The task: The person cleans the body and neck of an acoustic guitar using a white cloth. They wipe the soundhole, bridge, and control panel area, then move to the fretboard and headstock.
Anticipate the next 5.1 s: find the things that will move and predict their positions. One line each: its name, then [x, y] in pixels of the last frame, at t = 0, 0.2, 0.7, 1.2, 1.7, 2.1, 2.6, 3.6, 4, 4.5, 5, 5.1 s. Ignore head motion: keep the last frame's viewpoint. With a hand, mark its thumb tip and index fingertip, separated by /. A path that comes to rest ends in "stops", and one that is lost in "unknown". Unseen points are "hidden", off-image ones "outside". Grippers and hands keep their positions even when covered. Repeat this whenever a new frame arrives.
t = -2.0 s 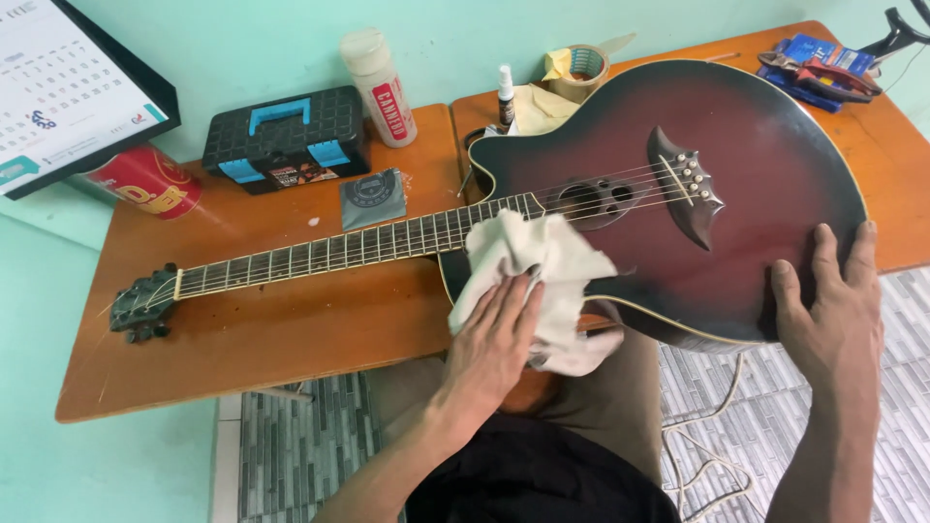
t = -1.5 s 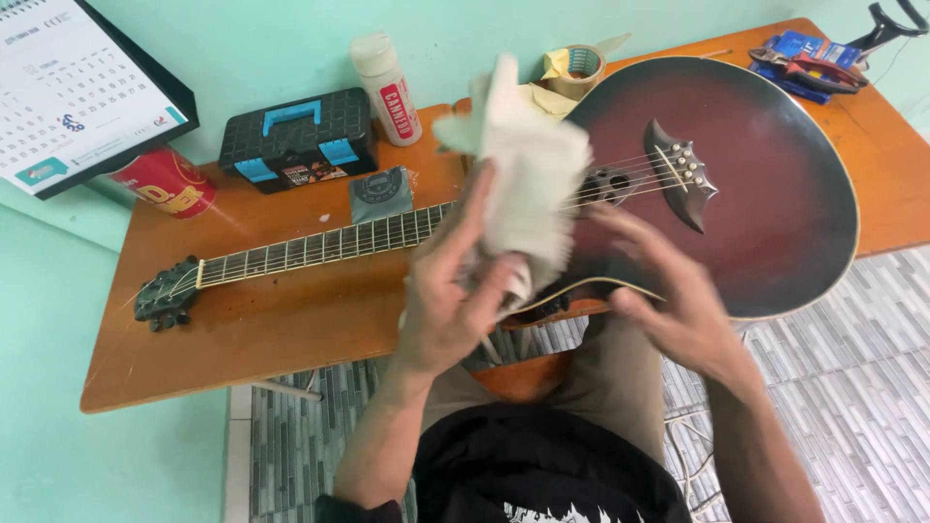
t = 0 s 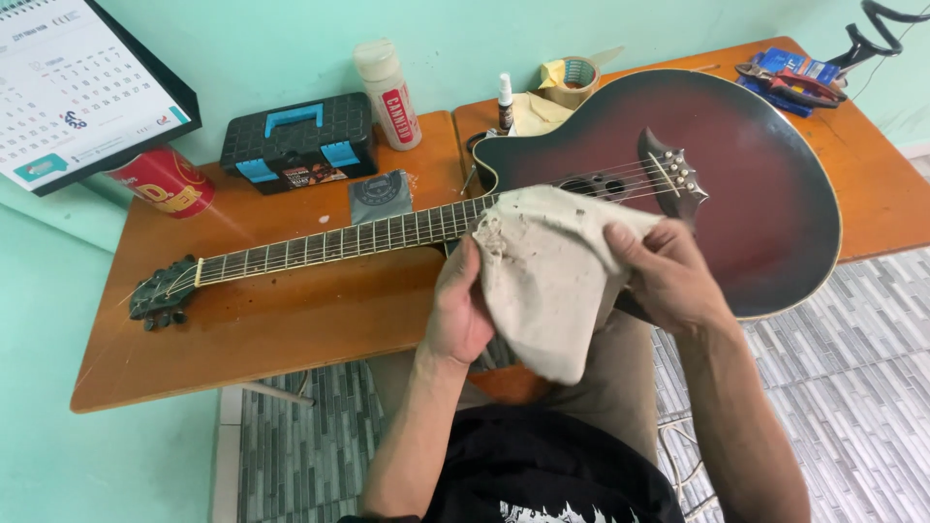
white cloth: [552, 273] [580, 225] [603, 225] [597, 265] [563, 253] [554, 252] [569, 234] [648, 240] [597, 233] [560, 232] [545, 238] [609, 224]
left hand: [468, 239]/[495, 208] [449, 243]/[453, 217] [445, 223]/[436, 168] [419, 260]/[397, 203] [458, 215]/[444, 183] [465, 207]/[450, 174] [456, 197]/[445, 168] [490, 190]/[490, 173] [442, 214]/[437, 190] [412, 247]/[442, 199] [404, 239]/[441, 203] [404, 242]/[440, 204]
right hand: [607, 224]/[594, 243] [664, 189]/[661, 175] [730, 145]/[773, 111] [764, 212]/[768, 186] [658, 201]/[672, 202] [592, 273]/[620, 183] [665, 152]/[670, 175] [674, 238]/[667, 222] [583, 291]/[593, 230] [544, 285]/[524, 249] [546, 301]/[511, 248] [619, 301]/[581, 234]

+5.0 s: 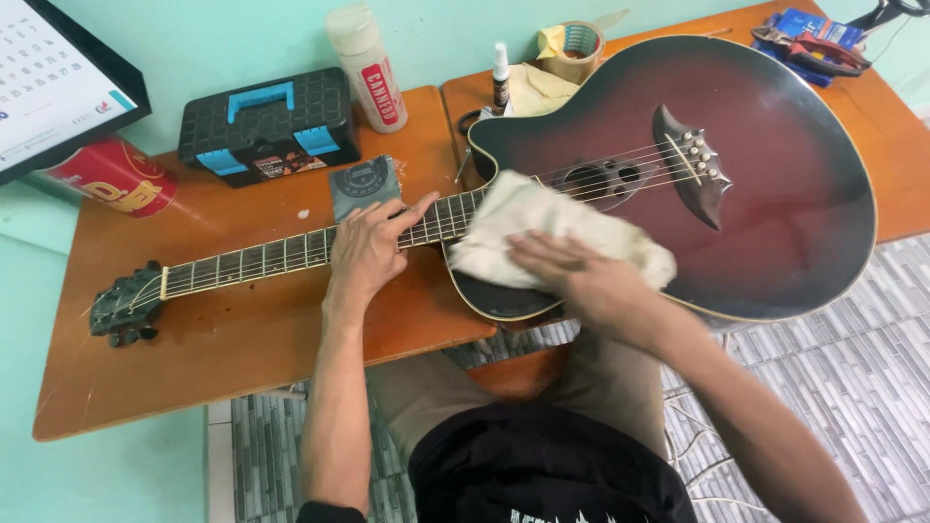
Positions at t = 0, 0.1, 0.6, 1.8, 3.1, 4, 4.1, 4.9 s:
white cloth: [552, 240] [623, 222] [669, 228] [761, 208] [637, 72] [531, 133] [556, 129] [532, 132]
right hand: [555, 308]/[516, 252] [634, 305]/[593, 234] [631, 277]/[611, 243] [755, 246]/[757, 222] [681, 129]/[659, 109] [517, 167]/[486, 170] [559, 155]/[523, 155] [526, 169]/[485, 158]

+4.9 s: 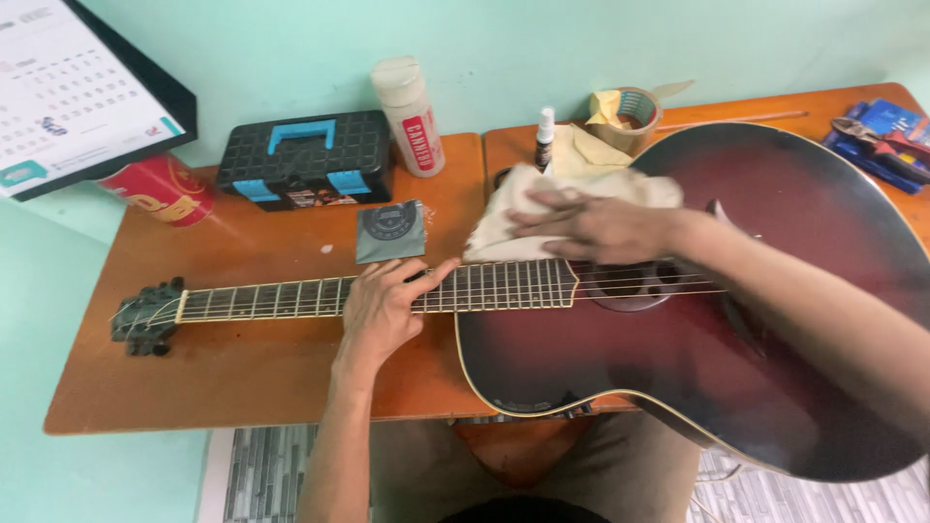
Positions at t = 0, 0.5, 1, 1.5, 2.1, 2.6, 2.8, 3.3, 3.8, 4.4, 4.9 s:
white cloth: [567, 214] [678, 200] [725, 173] [540, 222] [777, 177] [768, 221] [763, 224] [627, 210] [631, 173] [605, 231] [554, 223]
left hand: [400, 307]/[454, 259] [400, 306]/[455, 259] [403, 305]/[455, 260] [410, 306]/[452, 269] [399, 306]/[451, 262] [401, 313]/[453, 267] [407, 314]/[453, 269] [410, 311]/[451, 270] [411, 301]/[450, 263] [416, 309]/[450, 263] [422, 308]/[451, 262]
right hand: [554, 252]/[513, 231] [696, 233]/[646, 218] [715, 213]/[679, 185] [518, 266]/[489, 258] [813, 223]/[789, 186] [752, 277]/[738, 231] [752, 273]/[734, 228] [592, 249]/[600, 244] [672, 215]/[642, 184] [621, 191]/[602, 134] [533, 213]/[512, 194]

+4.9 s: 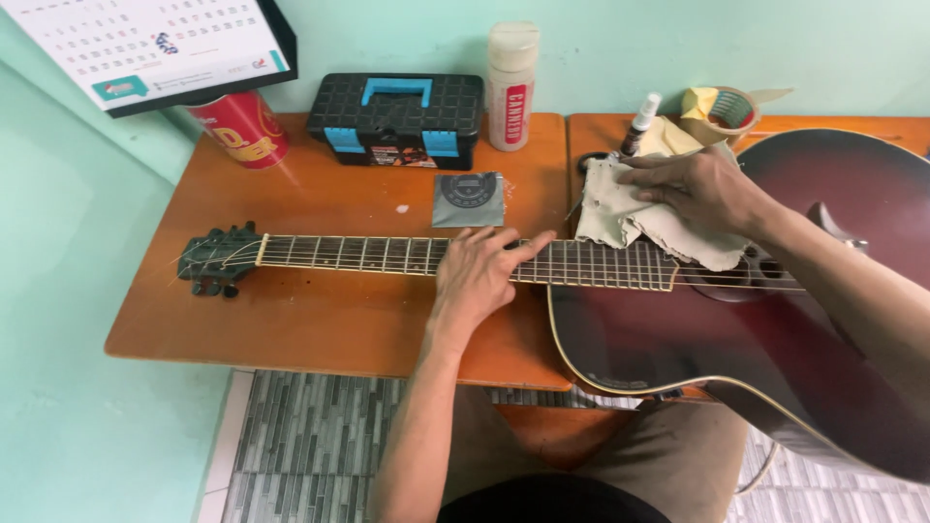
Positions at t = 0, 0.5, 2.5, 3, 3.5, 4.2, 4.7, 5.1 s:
white cloth: [654, 208] [513, 162] [487, 189] stops
left hand: [506, 277]/[550, 233] [501, 277]/[552, 238] [225, 315]/[228, 313] [224, 287]/[240, 287] [230, 288]/[253, 286] [252, 299]/[276, 299] stops
right hand: [641, 195]/[620, 173] [489, 160]/[477, 156] unknown

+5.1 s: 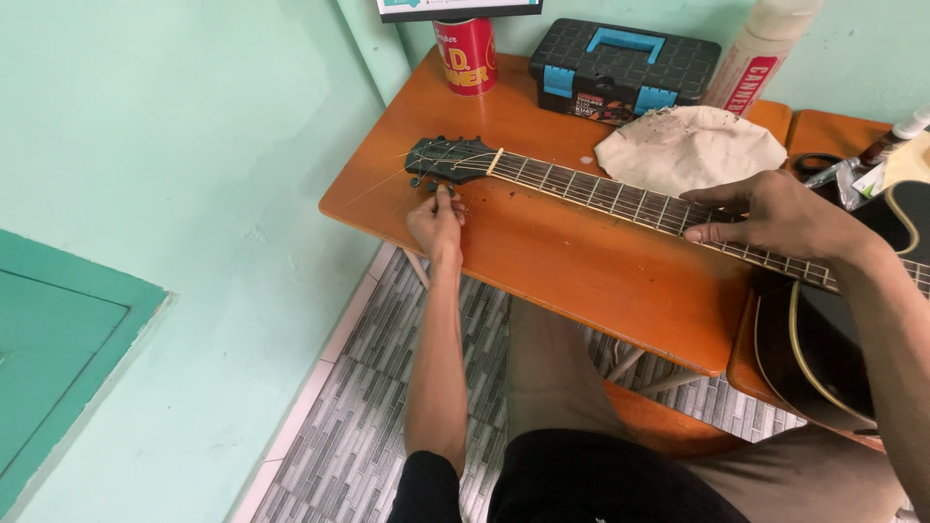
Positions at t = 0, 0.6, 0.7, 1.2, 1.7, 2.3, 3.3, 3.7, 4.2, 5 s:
left hand: [444, 187]/[460, 197] [453, 190]/[461, 206] [450, 203]/[451, 194] [451, 197]/[444, 211] [442, 186]/[459, 193] [434, 181]/[460, 185] [430, 202]/[430, 199] [429, 191]/[420, 199] [419, 182]/[428, 197] [424, 187]/[433, 210]
right hand: [692, 241]/[688, 203] [695, 240]/[686, 204] [697, 234]/[686, 206] [697, 240]/[691, 204] [701, 243]/[691, 198] [705, 238]/[645, 202] [680, 242]/[610, 213] [662, 224]/[639, 191] [683, 232]/[666, 193] [685, 257]/[672, 195]

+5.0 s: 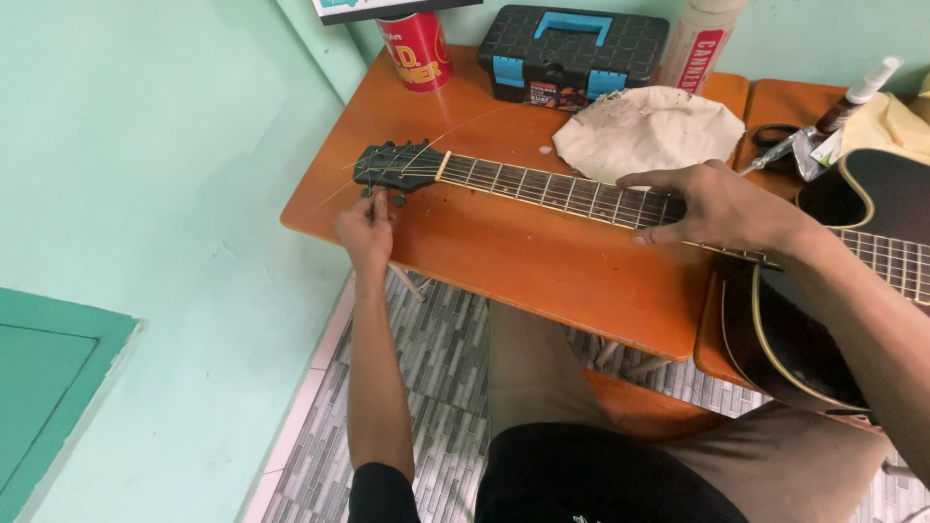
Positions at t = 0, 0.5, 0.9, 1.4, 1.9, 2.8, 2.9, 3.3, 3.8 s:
left hand: [381, 192]/[393, 215] [391, 200]/[386, 195] [392, 200]/[386, 192] [380, 190]/[381, 192] [389, 207]/[382, 191] [388, 201]/[390, 201] [390, 200]/[389, 204] [378, 197]/[381, 196] [377, 200]/[375, 197]
right hand: [639, 247]/[624, 183] [636, 243]/[621, 187] [639, 240]/[624, 183] [640, 241]/[624, 182] [640, 217]/[624, 189] [638, 226]/[623, 192] [637, 222]/[622, 192] [646, 205]/[625, 184] [646, 215]/[626, 190]

